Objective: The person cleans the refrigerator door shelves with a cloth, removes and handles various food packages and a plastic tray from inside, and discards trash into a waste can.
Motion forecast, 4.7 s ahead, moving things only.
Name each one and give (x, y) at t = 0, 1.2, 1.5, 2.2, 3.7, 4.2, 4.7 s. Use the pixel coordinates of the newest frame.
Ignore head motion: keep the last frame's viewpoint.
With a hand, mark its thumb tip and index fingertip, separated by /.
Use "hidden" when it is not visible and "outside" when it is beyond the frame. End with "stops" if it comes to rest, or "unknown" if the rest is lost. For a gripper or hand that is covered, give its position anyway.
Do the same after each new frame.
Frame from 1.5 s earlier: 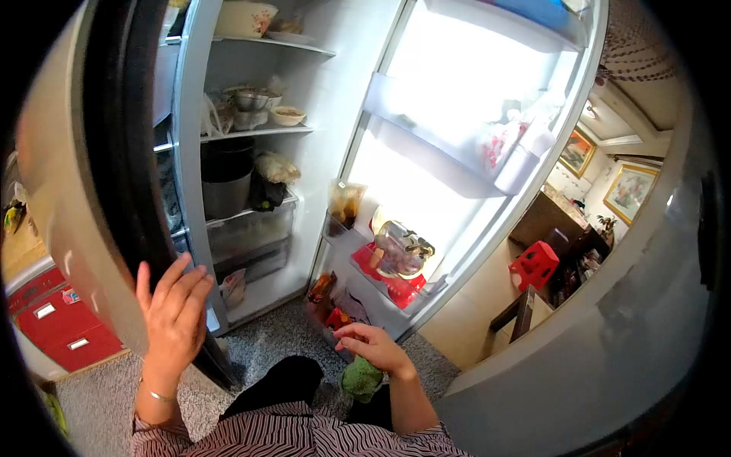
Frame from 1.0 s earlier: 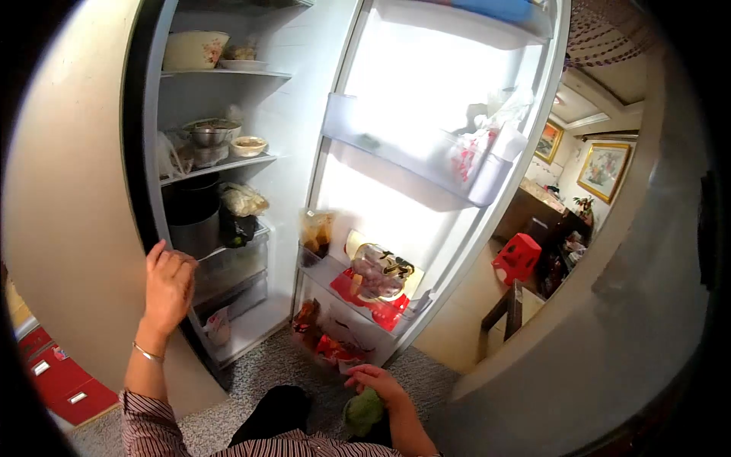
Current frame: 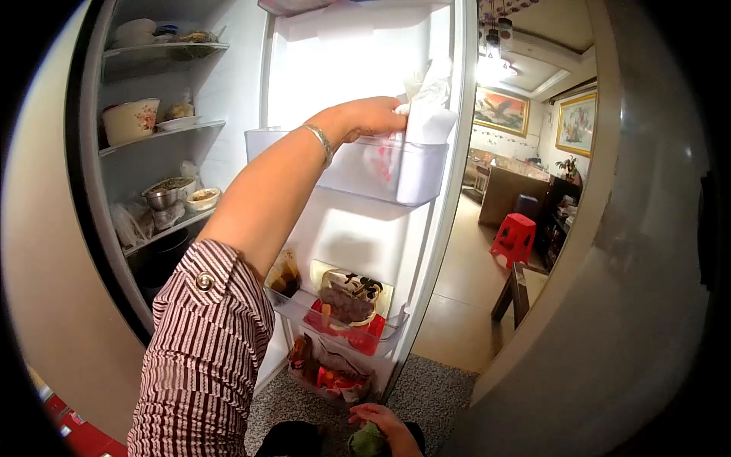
green cloth: (367, 441) (247, 390) (216, 396) (226, 412) (217, 405) (238, 414) (266, 431)
white plastic bag with red print: (405, 131) (179, 283) (138, 311) (143, 327) (170, 385) (166, 413) (198, 439)
clear plastic bag of dark food: hidden hidden hidden hidden hidden (154, 411) (196, 449)
left hand: (425, 127)/(414, 122) (142, 245)/(175, 231) (110, 329)/(130, 260) (114, 334)/(116, 286) (156, 376)/(143, 352) (137, 393)/(140, 381) (168, 429)/(172, 432)
right hand: (357, 410)/(350, 409) (216, 314)/(230, 276) (183, 324)/(186, 295) (181, 359)/(185, 307) (182, 321)/(175, 321) (205, 343)/(197, 345) (242, 388)/(237, 388)

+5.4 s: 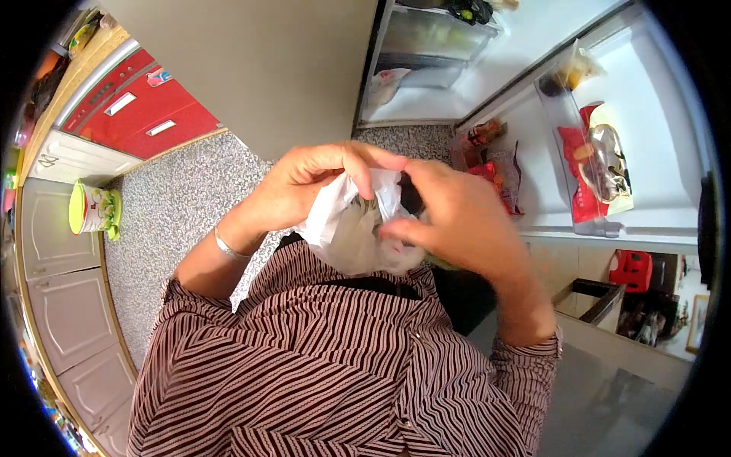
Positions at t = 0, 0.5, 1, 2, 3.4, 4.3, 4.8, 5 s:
green cloth: (443, 263) (436, 244) (442, 252) hidden (457, 245) (460, 262) (436, 232) (437, 226)
white plastic bag with red print: (356, 223) (352, 178) (374, 199) (428, 243) (424, 180) (397, 183) (348, 9) (397, 152)
clear plastic bag of dark food: (356, 228) (368, 198) (378, 175) (388, 167) (456, 77) (475, 41) (518, 83) (496, 72)
left hand: (364, 192)/(367, 196) (357, 212)/(387, 210) (349, 198)/(355, 183) (374, 159)/(390, 155) outside/(413, 23) (470, 162)/outside (471, 191)/(498, 5) (470, 116)/(475, 27)
right hand: (392, 219)/(416, 186) (420, 190)/(424, 188) (416, 202)/(420, 179) (461, 196)/(457, 124) (455, 158)/(515, 70) (515, 142)/(485, 70) (454, 154)/(472, 82) (433, 160)/(458, 95)

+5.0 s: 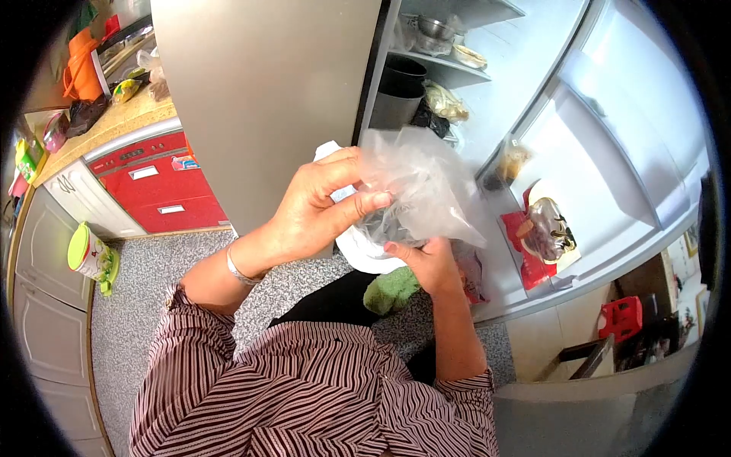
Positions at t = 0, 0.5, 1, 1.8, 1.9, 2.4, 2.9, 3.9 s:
green cloth: (391, 291) (394, 295) (369, 301) (415, 297) (412, 297) (422, 290) (398, 291) (377, 304)
white plastic bag with red print: (363, 246) (356, 178) (351, 185) (401, 193) (411, 190) (425, 181) (379, 177) (340, 178)
clear plastic bag of dark food: (411, 192) (416, 242) (418, 272) (405, 228) (405, 228) (416, 226) (456, 256) (409, 256)
left hand: (385, 217)/(389, 176) (364, 247)/(381, 209) (363, 287)/(388, 242) (354, 254)/(357, 242) (356, 260)/(361, 250) (364, 267)/(415, 212) (333, 291)/(350, 276) (391, 258)/(425, 171)
right hand: (384, 248)/(401, 207) (422, 239)/(417, 213) (392, 266)/(408, 214) (416, 260)/(439, 218) (418, 256)/(444, 217) (432, 248)/(459, 213) (427, 257)/(445, 217) (401, 255)/(409, 212)

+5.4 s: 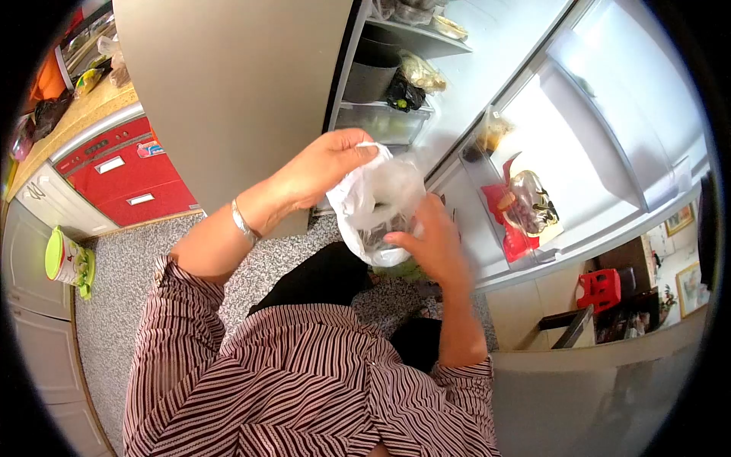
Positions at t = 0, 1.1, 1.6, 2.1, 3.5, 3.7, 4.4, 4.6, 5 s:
green cloth: (400, 268) (505, 280) (466, 264) (465, 296) (435, 309) (395, 311) (451, 325) (414, 309) (418, 317)
white plastic bag with red print: (360, 206) (428, 210) (447, 217) (424, 263) (390, 105) (455, 180) (431, 204) (429, 197) (415, 203)
clear plastic bag of dark food: (386, 208) (412, 186) hidden hidden hidden hidden hidden hidden hidden
left hand: (375, 151)/(379, 160) (408, 113)/(407, 126) (479, 191)/(507, 118) (418, 278)/(431, 264) (411, 120)/(414, 112) (448, 121)/(453, 145) (445, 202)/(455, 186) (440, 221)/(447, 203) (437, 238)/(442, 200)
right hand: (393, 237)/(408, 195) (523, 223)/(526, 215) (490, 184)/(490, 172) (471, 213)/(469, 204) (435, 239)/(430, 240) (410, 240)/(401, 236) (455, 238)/(477, 224) (423, 244)/(448, 234) (434, 239)/(445, 237)

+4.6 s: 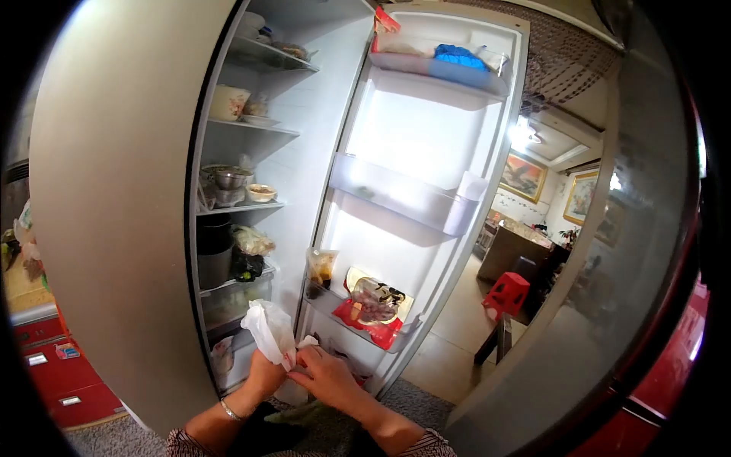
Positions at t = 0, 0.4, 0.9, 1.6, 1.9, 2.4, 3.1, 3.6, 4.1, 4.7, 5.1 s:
green cloth: (311, 416) (321, 420) (322, 425) (326, 430) (329, 426) (328, 427) (328, 413) (337, 388) hidden hidden hidden
white plastic bag with red print: (278, 343) (271, 351) (265, 354) (272, 375) (273, 385) (281, 385) (295, 386) (298, 349) (336, 340) (366, 292) (372, 291)
left hand: (296, 354)/(293, 341) (300, 366)/(288, 340) (292, 373)/(291, 362) (291, 387)/(292, 375) (283, 385)/(283, 374) (301, 392)/(293, 378) (313, 403)/(313, 389) (310, 353)/(308, 342) (297, 382)/(300, 382) (297, 411)/(299, 414) (298, 399)/(298, 402)
right hand: (289, 373)/(301, 359) (296, 367)/(302, 362) (296, 370)/(301, 365) (296, 377)/(298, 370) (299, 381)/(301, 373) (304, 391)/(310, 388) (320, 381)/(328, 377) (321, 367)/(323, 346) (341, 346)/(335, 346) (370, 297)/(368, 291) (372, 295)/(372, 293)

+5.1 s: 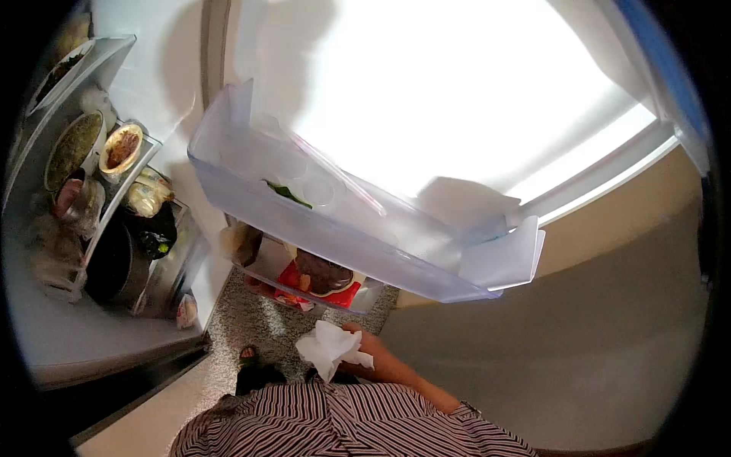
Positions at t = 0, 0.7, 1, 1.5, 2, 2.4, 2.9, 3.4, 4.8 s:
white plastic bag with red print: (331, 348) (372, 340) (375, 343) (368, 338) (372, 341) (368, 341) (372, 339) (372, 337) (403, 345)
transparent zip bag: (320, 183) (328, 195) (306, 188) (316, 133) (316, 100) (315, 91) (287, 186) (295, 199) (445, 161)
green leaf scrap: (288, 193) (288, 193) (288, 193) (288, 193) (288, 193) (288, 193) (288, 193) (282, 172) (481, 157)
left hand: (278, 376)/(278, 373) (341, 165)/(358, 153) (318, 175)/(327, 165) (356, 126)/(352, 115) (358, 70)/(349, 59) (361, 47)/(356, 46) (341, 175)/(314, 166) (327, 184)/(289, 171) (517, 165)/(520, 158)
right hand: (334, 366)/(331, 348) (370, 358)/(369, 343) (373, 359)/(376, 337) (373, 357)/(369, 341) (374, 359)/(372, 334) (372, 354)/(369, 349) (372, 355)/(369, 349) (375, 355)/(373, 340) (398, 366)/(401, 346)

